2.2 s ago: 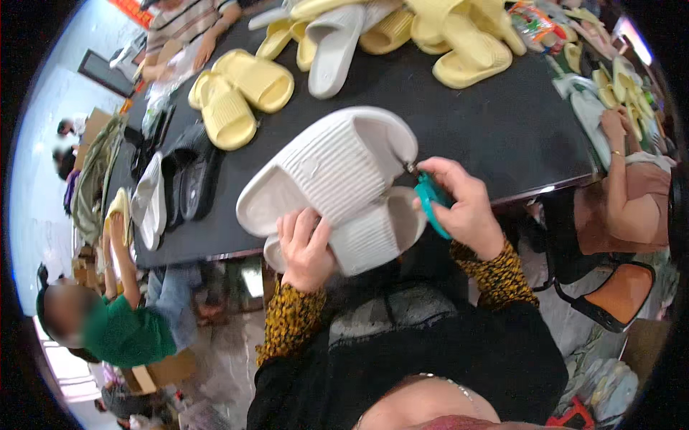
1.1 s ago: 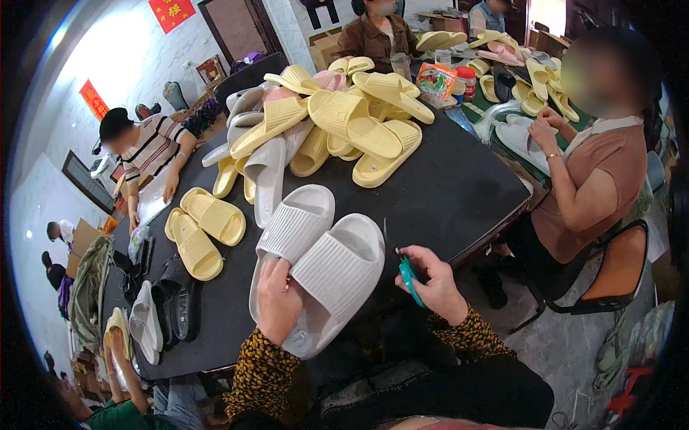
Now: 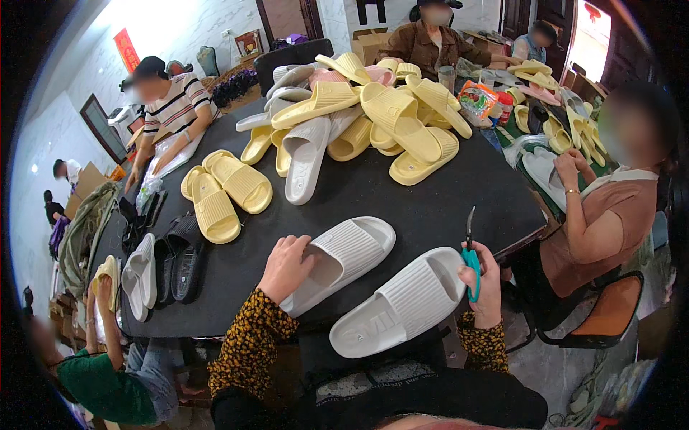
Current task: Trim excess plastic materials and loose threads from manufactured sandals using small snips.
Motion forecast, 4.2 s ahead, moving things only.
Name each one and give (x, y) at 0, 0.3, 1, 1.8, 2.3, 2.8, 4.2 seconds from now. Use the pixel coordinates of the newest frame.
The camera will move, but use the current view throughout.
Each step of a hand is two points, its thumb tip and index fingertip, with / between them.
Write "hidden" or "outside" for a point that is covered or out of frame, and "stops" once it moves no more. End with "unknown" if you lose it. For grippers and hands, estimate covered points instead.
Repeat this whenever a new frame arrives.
teal-handled snips: (470, 258) (497, 256) (467, 269) (458, 284) (439, 294) (438, 300) (457, 301)
light grey slide sandal: (339, 260) (326, 249) (282, 232) (269, 235) (278, 241) (294, 237) (412, 147)
light grey slide sandal: (401, 302) (416, 291) (381, 265) (371, 268) (365, 272) (373, 274) (447, 185)
left hand: (311, 258)/(308, 245) (294, 242)/(293, 228) (282, 259)/(275, 246) (282, 279)/(260, 259) (297, 286)/(274, 266) (321, 288)/(297, 267) (354, 181)/(350, 179)
right hand: (461, 269)/(465, 244) (488, 260)/(496, 240) (457, 267)/(464, 253) (452, 285)/(445, 274) (428, 293)/(424, 280) (425, 299)/(422, 281) (447, 304)/(451, 284)

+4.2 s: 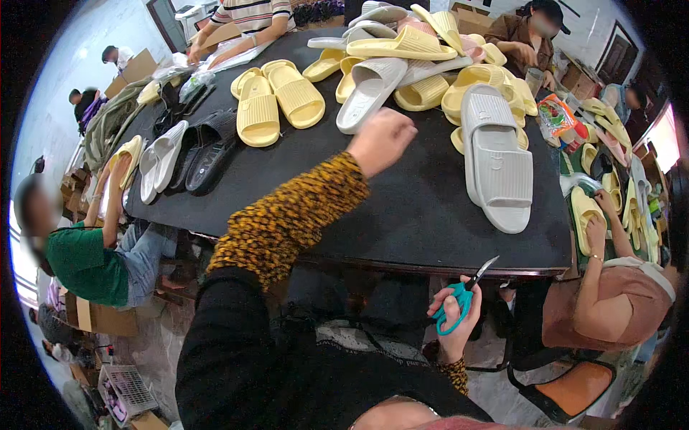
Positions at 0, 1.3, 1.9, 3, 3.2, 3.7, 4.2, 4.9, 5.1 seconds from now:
teal-handled snips: (462, 297) (404, 291) (409, 297) (396, 286) (407, 281) (409, 278) (407, 273) (403, 272) (417, 271)
yellow slide sandal: (293, 92) (281, 82) (291, 164) (289, 158) (331, 168) (324, 180) (303, 180) stops
yellow slide sandal: (256, 109) (283, 136) (334, 209) (334, 209) (345, 220) (340, 233) (332, 222) stops
left hand: (413, 132)/(409, 129) (263, 97)/(267, 101) (288, 180)/(298, 168) (299, 192)/(295, 164) (334, 210)/(334, 180) (319, 208)/(321, 200) (309, 237)/(294, 200) (301, 239)/(293, 208) (287, 258)/(284, 239)
right hand: (452, 295)/(464, 277) (389, 295)/(399, 272) (393, 302)/(404, 277) (379, 294)/(390, 266) (387, 289)/(401, 261) (390, 286)/(407, 258) (388, 278)/(404, 251) (383, 278)/(400, 248) (396, 276)/(414, 250)

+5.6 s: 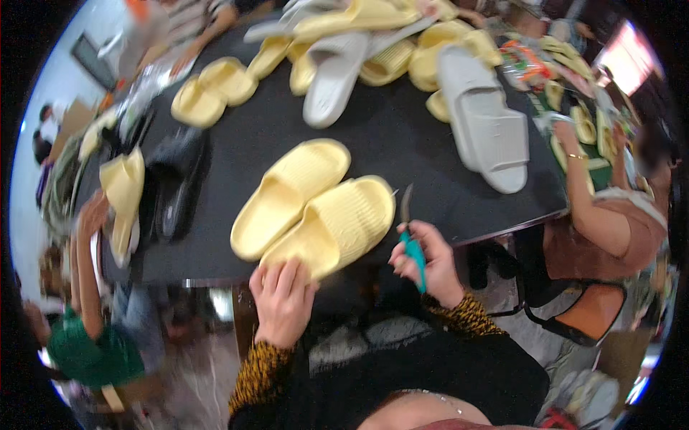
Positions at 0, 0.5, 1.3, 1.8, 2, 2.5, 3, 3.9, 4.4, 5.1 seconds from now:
teal-handled snips: (411, 245) (413, 240) (422, 235) (426, 239) (415, 245) (388, 274) (385, 273) (391, 254) (392, 247) (423, 233)
yellow slide sandal: (289, 193) (289, 193) (289, 193) (285, 192) (285, 187) (260, 198) (276, 197) (302, 205) (302, 201) (300, 183)
yellow slide sandal: (334, 228) (334, 228) (334, 228) (339, 227) (333, 228) (320, 238) (327, 246) (327, 272) (327, 270) (361, 225)
left hand: (312, 285)/(304, 267) (280, 257)/(264, 233) (312, 218)/(291, 190) (311, 196)/(317, 185) (303, 205)/(307, 181) (277, 244)/(267, 206) (298, 251)/(286, 213) (318, 270)/(316, 236) (325, 265)/(325, 236) (326, 219)/(322, 177)
right hand: (396, 260)/(404, 226) (399, 257)/(406, 222) (408, 242)/(412, 214) (411, 246)/(413, 217) (407, 255)/(408, 222) (386, 287)/(383, 252) (381, 281)/(382, 247) (384, 264)/(386, 229) (382, 261)/(385, 224) (411, 243)/(421, 210)

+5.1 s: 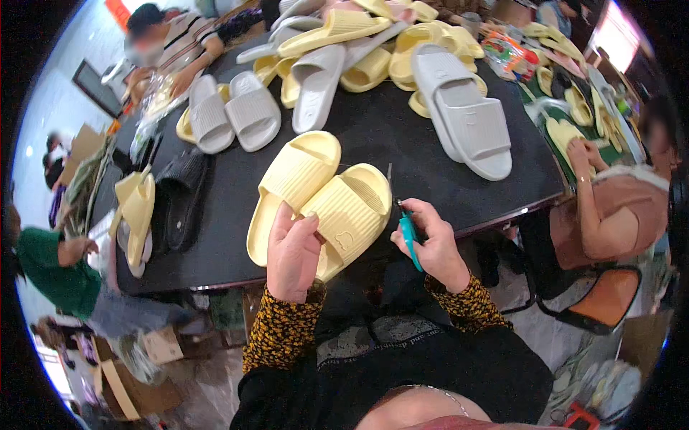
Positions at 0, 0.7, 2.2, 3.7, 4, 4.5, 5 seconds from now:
teal-handled snips: (407, 226) (395, 231) (376, 187) (431, 156) (461, 135) (432, 121) (405, 94)
yellow slide sandal: (291, 188) (297, 195) (350, 201) (395, 176) (428, 154) (401, 150) (393, 123)
yellow slide sandal: (344, 220) (340, 227) (397, 201) (443, 168) (477, 139) (444, 124) (433, 93)
left hand: (312, 216)/(308, 182) (268, 193)/(269, 182) (297, 205)/(315, 190) (287, 197)/(306, 184) (287, 193)/(305, 183) stops
right hand: (397, 236)/(403, 204) (385, 243)/(394, 209) (364, 194)/(379, 166) (428, 160)/(430, 135) (459, 137)/(463, 114) (429, 123)/(429, 100) (409, 97)/(408, 82)

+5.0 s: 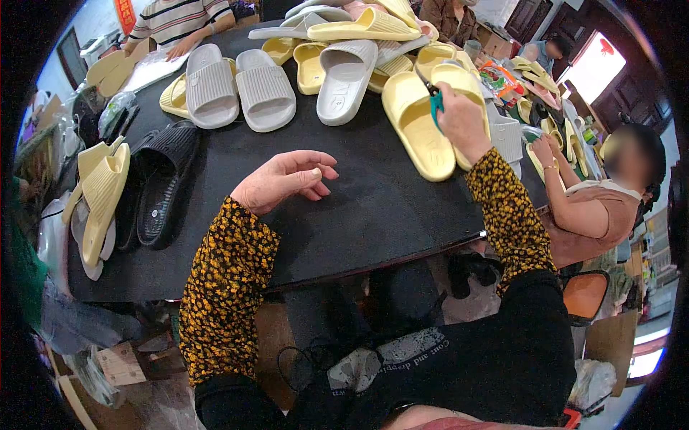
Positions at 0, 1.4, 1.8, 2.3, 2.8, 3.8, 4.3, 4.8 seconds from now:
teal-handled snips: (435, 99) (385, 144) (374, 157) (379, 143) (373, 140) (367, 147) (364, 157) (363, 160)
yellow slide sandal: (417, 125) (432, 105) stops
yellow slide sandal: (88, 167) (88, 167) (88, 167) (88, 167) (88, 167) (289, 168) (270, 159) (270, 159)
yellow slide sandal: (104, 199) (104, 199) (104, 199) (104, 199) (111, 172) (284, 254) (269, 271) (254, 234)
left hand: (319, 172)/(333, 164) (297, 145)/(309, 139) (289, 140)/(295, 137) (101, 146)/(91, 139) (92, 166)/(87, 165) (256, 232)/(252, 204) (250, 236)/(236, 202) (240, 211)/(228, 172)
right hand: (437, 102)/(440, 88) (374, 160)/(370, 132) (372, 171)/(363, 138) (372, 153)/(374, 130) (369, 149)/(372, 126) (361, 156)/(356, 130) (364, 165)/(353, 140) (360, 172)/(351, 143)

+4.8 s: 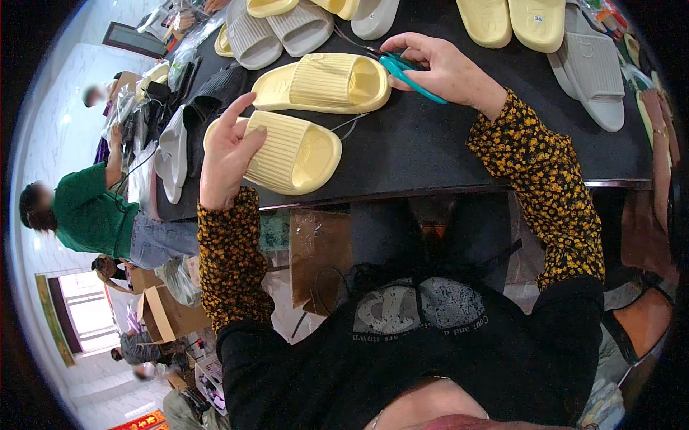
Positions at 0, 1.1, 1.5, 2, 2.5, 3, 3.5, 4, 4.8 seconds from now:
teal-handled snips: (396, 67) (390, 124) (379, 112) (378, 111) (378, 111) (376, 111) (374, 109) (370, 110) (365, 105)
yellow slide sandal: (278, 152) (234, 146) stops
left hand: (263, 133)/(256, 100) (308, 113)/(308, 112) (315, 108)/(313, 107) (314, 106)/(313, 109) (308, 101)/(310, 102) (310, 102)/(312, 105) (308, 101)/(311, 101) (301, 100)/(303, 98) (311, 100)/(314, 102)
right hand: (391, 81)/(383, 50) (394, 139)/(378, 120) (381, 128)/(373, 111) (380, 130)/(372, 113) (376, 129)/(371, 113) (373, 127)/(367, 113) (371, 127)/(365, 112) (370, 130)/(360, 107) (359, 125)/(354, 110)

